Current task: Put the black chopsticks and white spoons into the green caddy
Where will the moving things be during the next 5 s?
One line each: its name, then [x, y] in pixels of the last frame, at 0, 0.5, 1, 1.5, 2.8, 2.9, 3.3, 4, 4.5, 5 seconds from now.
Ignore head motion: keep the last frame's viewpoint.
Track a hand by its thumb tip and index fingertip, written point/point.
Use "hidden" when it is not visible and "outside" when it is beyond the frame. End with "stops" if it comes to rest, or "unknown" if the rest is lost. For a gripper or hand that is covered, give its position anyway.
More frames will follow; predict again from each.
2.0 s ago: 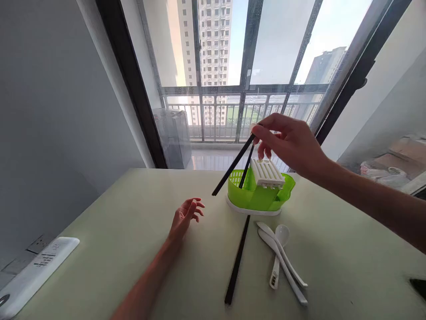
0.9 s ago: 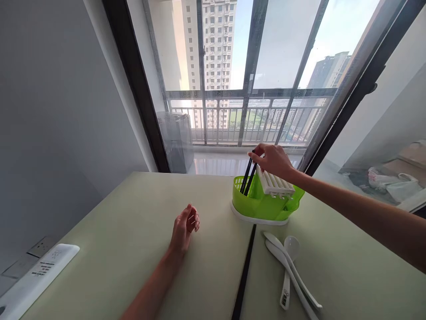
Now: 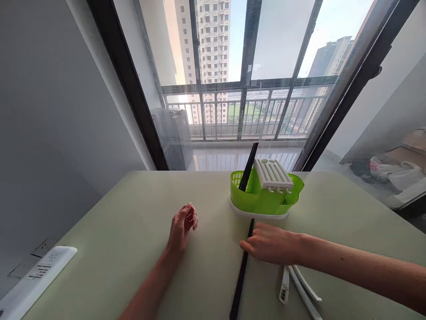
black chopsticks: [243, 268] [225, 264] [225, 228] [227, 216] [251, 159] [249, 163] [245, 172] hidden hidden hidden
white spoon: [303, 281] [303, 281] [303, 281] [303, 281] [303, 281] [303, 281] [303, 281] [303, 281] [303, 281] [293, 264]
left hand: [192, 204]/[194, 216] [201, 209]/[202, 219] [227, 237]/[231, 238] [228, 236]/[236, 238] [215, 218]/[222, 225] [216, 219]/[222, 226] [216, 219]/[222, 228] stops
right hand: [259, 241]/[256, 251] [237, 237]/[245, 243] [242, 214]/[247, 221] [226, 206]/[233, 212] [257, 132]/[264, 142] [252, 141]/[257, 151] [243, 152]/[248, 159] [253, 191]/[249, 189] [277, 234]/[280, 236] [266, 235]/[277, 238]

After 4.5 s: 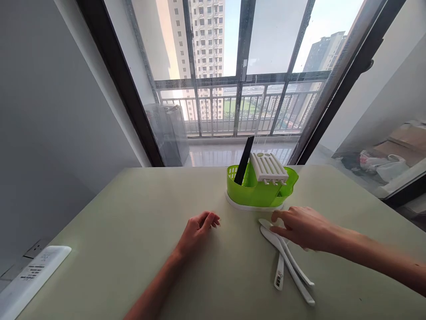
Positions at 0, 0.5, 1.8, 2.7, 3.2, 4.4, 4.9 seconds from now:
white spoon: [288, 252] [287, 252] [269, 184] [246, 185] hidden [247, 183] [247, 183]
white spoon: [286, 260] [286, 260] [286, 260] [286, 260] [286, 260] [274, 257] [254, 219]
right hand: [272, 226]/[275, 227] [262, 227]/[272, 230] [277, 190]/[265, 176] [251, 191]/[238, 186] [254, 196]/[240, 188] [268, 244]/[259, 233] [254, 233]/[242, 217]

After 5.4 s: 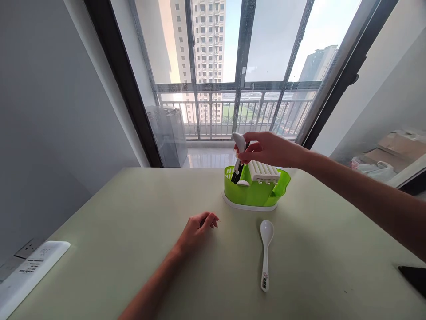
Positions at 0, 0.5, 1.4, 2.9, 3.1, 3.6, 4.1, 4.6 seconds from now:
white spoon: [240, 153] [232, 171] [232, 180] [260, 167] stops
white spoon with printed handle: [266, 252] [266, 252] [266, 252] [276, 254] [275, 247] [290, 205] [254, 134] [233, 157]
left hand: [215, 214]/[219, 223] [214, 215]/[220, 224] [214, 215]/[219, 224] [276, 245]/[270, 228] [271, 244]/[271, 229] [288, 212]/[282, 190] [242, 144]/[227, 130] [231, 163]/[222, 154]
right hand: [237, 159]/[238, 155] [239, 177]/[236, 177] [242, 179]/[235, 184] [287, 203]/[284, 207] [290, 201]/[285, 205] [289, 199]/[284, 204] stops

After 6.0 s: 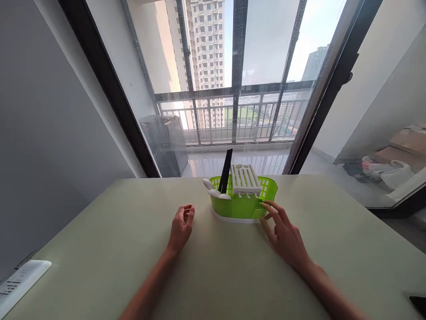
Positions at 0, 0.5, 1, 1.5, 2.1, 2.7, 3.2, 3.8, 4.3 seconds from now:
green utensil caddy: [242, 196] [257, 193] [281, 188] [285, 187] stops
left hand: [195, 208]/[195, 209] [196, 213]/[198, 214] [196, 214]/[198, 215] [197, 214]/[199, 215] [196, 212]/[199, 219] stops
right hand: [265, 221]/[261, 206] [277, 213]/[278, 197] [298, 207]/[303, 194] unknown

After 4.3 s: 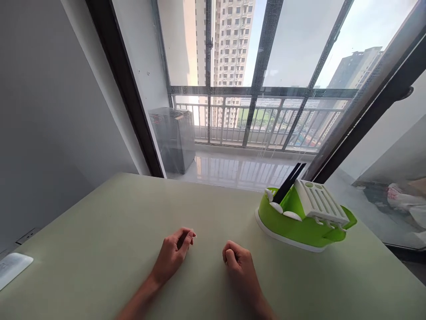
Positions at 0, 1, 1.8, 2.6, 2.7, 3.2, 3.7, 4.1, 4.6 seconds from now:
right hand: [227, 253]/[228, 265] [226, 253]/[226, 264] [225, 254]/[225, 264] [226, 255]/[224, 265] [226, 254]/[224, 265] [225, 253]/[221, 259] [262, 223]/[256, 216] [315, 208]/[332, 191] [303, 206]/[323, 196]

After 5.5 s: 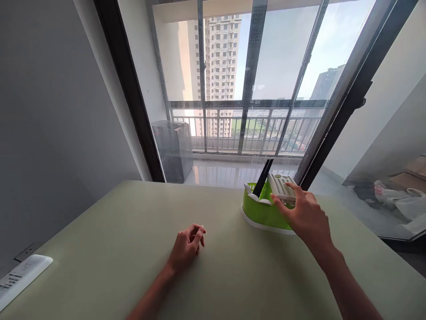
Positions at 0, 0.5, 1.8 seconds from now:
green utensil caddy: [273, 205] [264, 209] [250, 226]
right hand: [275, 194]/[287, 185] [266, 198]/[277, 188] [248, 217]/[257, 205]

